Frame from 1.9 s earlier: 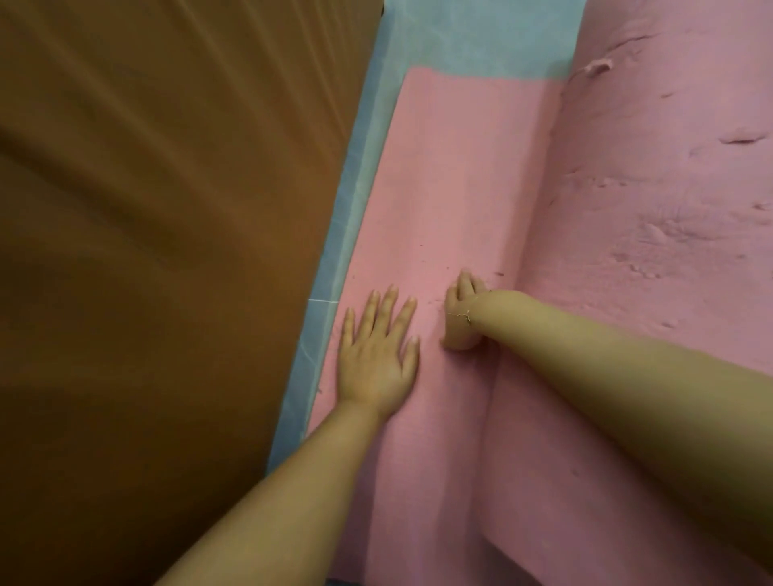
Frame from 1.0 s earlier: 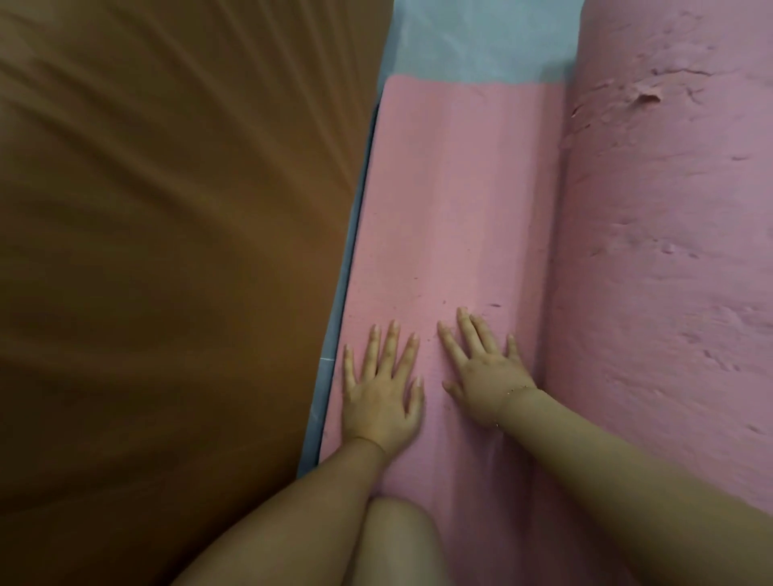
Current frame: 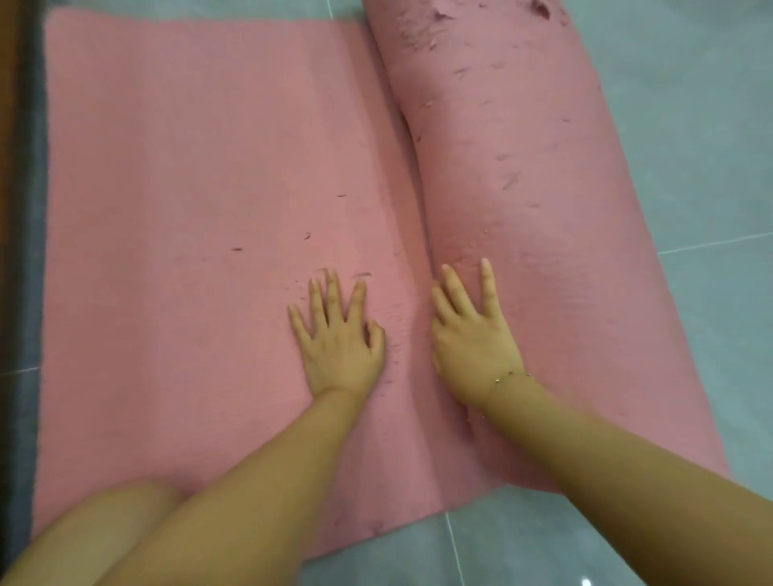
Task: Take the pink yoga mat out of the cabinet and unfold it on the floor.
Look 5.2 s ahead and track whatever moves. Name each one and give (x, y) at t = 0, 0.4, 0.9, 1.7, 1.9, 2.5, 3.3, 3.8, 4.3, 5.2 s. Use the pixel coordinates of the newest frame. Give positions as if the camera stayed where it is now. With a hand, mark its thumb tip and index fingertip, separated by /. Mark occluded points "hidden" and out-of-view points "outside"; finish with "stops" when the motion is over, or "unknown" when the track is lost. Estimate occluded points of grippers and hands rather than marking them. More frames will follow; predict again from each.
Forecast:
pink yoga mat: (356, 254) (387, 254) (408, 234) (475, 230) (495, 219) (514, 203) (553, 197) (617, 209) (645, 178) (673, 182)
left hand: (369, 329)/(355, 287) (371, 325)/(355, 284) (375, 326)/(357, 285) (454, 198)/(457, 172) (479, 195)/(485, 166) (477, 198)/(483, 169) (478, 199)/(481, 172) (614, 157)/(613, 133) (616, 162)/(612, 141) (619, 161)/(618, 137)
right hand: (444, 342)/(446, 313) (468, 320)/(459, 295) (544, 300)/(560, 278) (462, 322)/(480, 279) (460, 323)/(478, 279) (531, 254)/(570, 229) (640, 201)/(723, 200) (630, 210)/(709, 209) (658, 202)/(738, 201) (690, 193)/(756, 186)

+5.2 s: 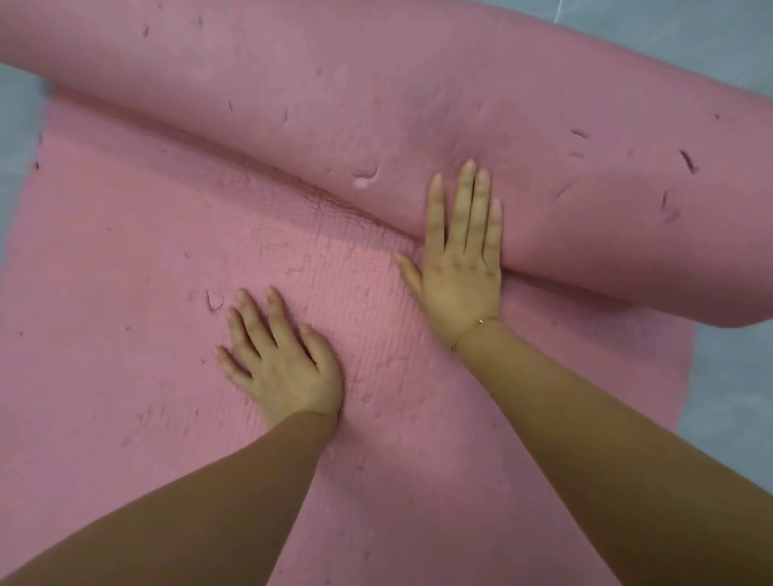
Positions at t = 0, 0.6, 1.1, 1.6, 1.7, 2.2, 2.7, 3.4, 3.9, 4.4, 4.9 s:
pink yoga mat: (374, 272) (339, 260) (346, 281) (374, 289) (391, 295) (393, 251) (388, 213) (403, 100) (394, 58) outside outside
left hand: (303, 331)/(265, 293) (300, 330)/(266, 296) (301, 327)/(267, 294) (315, 317)/(277, 283) (352, 273)/(307, 244) (417, 230)/(363, 216) (417, 232)/(364, 219) (375, 102)/(316, 96) (374, 95)/(333, 85) (379, 96)/(337, 85) (382, 94)/(338, 92)
right hand: (404, 247)/(448, 176) (425, 232)/(444, 166) (425, 233)/(443, 168) (426, 239)/(437, 166) (438, 247)/(421, 175) (513, 139)/(462, 66) outside (497, 104)/(508, 12) (522, 50)/outside outside outside

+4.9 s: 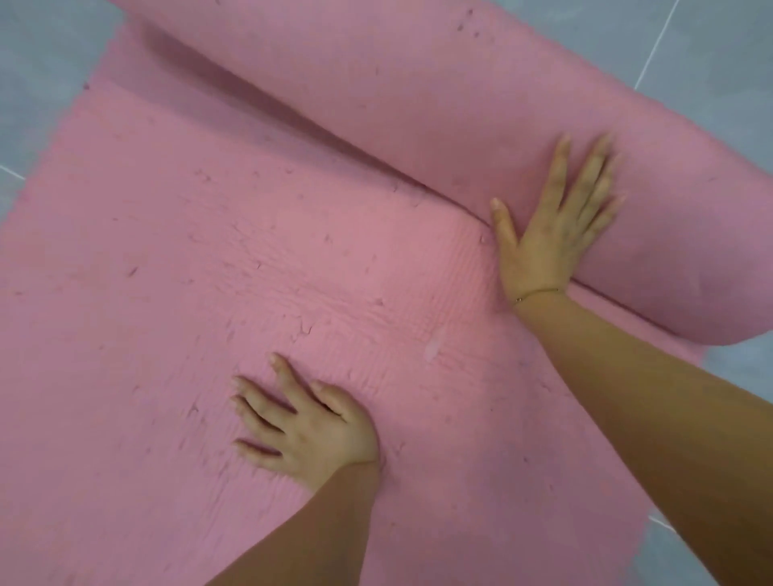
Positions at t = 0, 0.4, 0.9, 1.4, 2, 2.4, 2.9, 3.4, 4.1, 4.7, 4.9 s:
pink yoga mat: (362, 290) (363, 302) (347, 280) (347, 257) (387, 211) (426, 157) (420, 157) (390, 152) (413, 136) (404, 158) (404, 158)
left hand: (317, 386)/(275, 362) (316, 384)/(275, 362) (377, 222)/(354, 175) (386, 169)/(355, 148) (392, 165)/(358, 143) outside outside outside outside (583, 2)/outside (582, 3)/outside
right hand: (498, 195)/(568, 143) (456, 183)/(532, 125) (466, 181)/(529, 129) (463, 187)/(512, 139) (573, 10)/outside outside outside outside outside (684, 24)/outside (757, 52)/outside

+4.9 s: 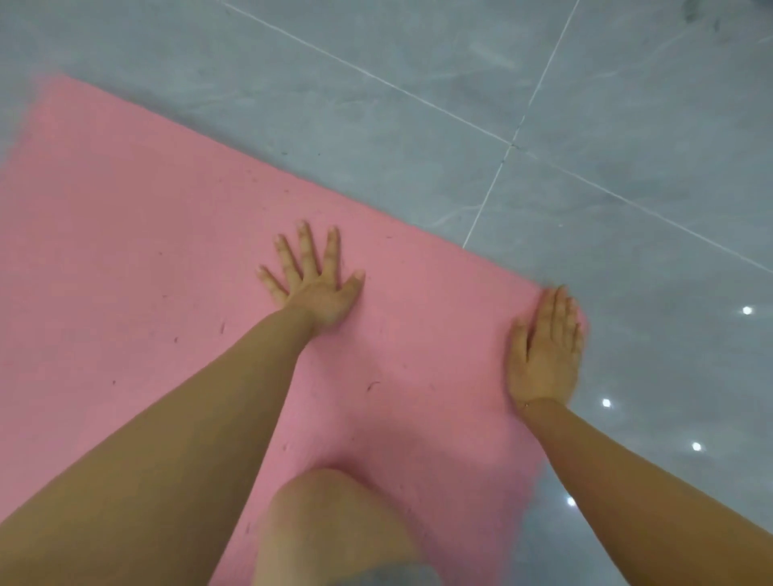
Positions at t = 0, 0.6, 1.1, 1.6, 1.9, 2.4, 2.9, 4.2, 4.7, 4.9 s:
left hand: (360, 270)/(330, 225) (214, 184)/(190, 145) (211, 204)/(182, 152) (140, 464)/(68, 406) outside outside outside outside outside outside
right hand: (521, 323)/(554, 294) (256, 230)/(258, 188) (248, 225)/(252, 182) (153, 416)/(117, 367) outside outside outside outside outside outside

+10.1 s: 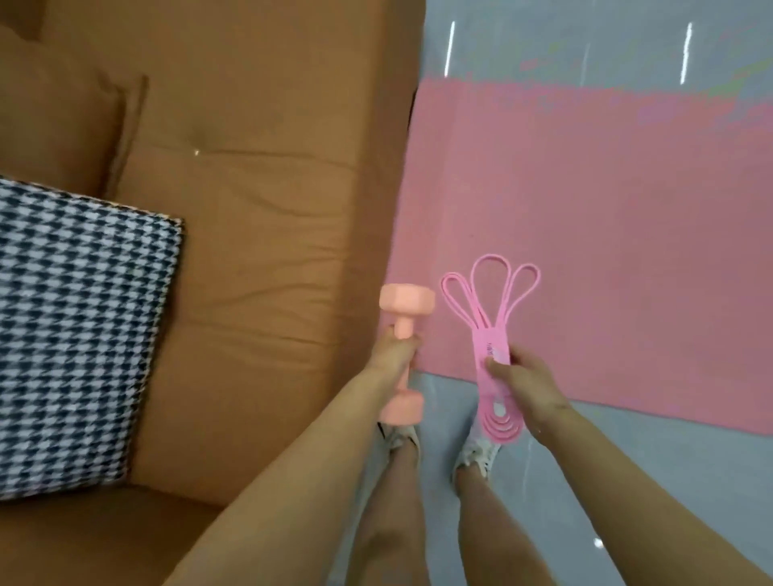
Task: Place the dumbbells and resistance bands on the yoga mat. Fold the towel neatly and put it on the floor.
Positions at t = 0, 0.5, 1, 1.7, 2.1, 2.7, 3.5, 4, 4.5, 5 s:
peach-pink dumbbell: (403, 353) (420, 315) (417, 314) (428, 320) stops
pink resistance band bundle: (492, 348) (458, 322) (462, 330) (462, 330) (462, 330) (462, 330) (462, 330) (462, 330) (462, 330) hidden
left hand: (428, 340)/(420, 337) (432, 310)/(427, 309) (429, 323)/(413, 291) (429, 320)/(428, 324) (459, 370)/(466, 361) unknown
right hand: (485, 366)/(485, 355) (450, 338)/(454, 332) (473, 329)/(499, 309) (490, 352)/(492, 339) (545, 387)/(534, 369) unknown

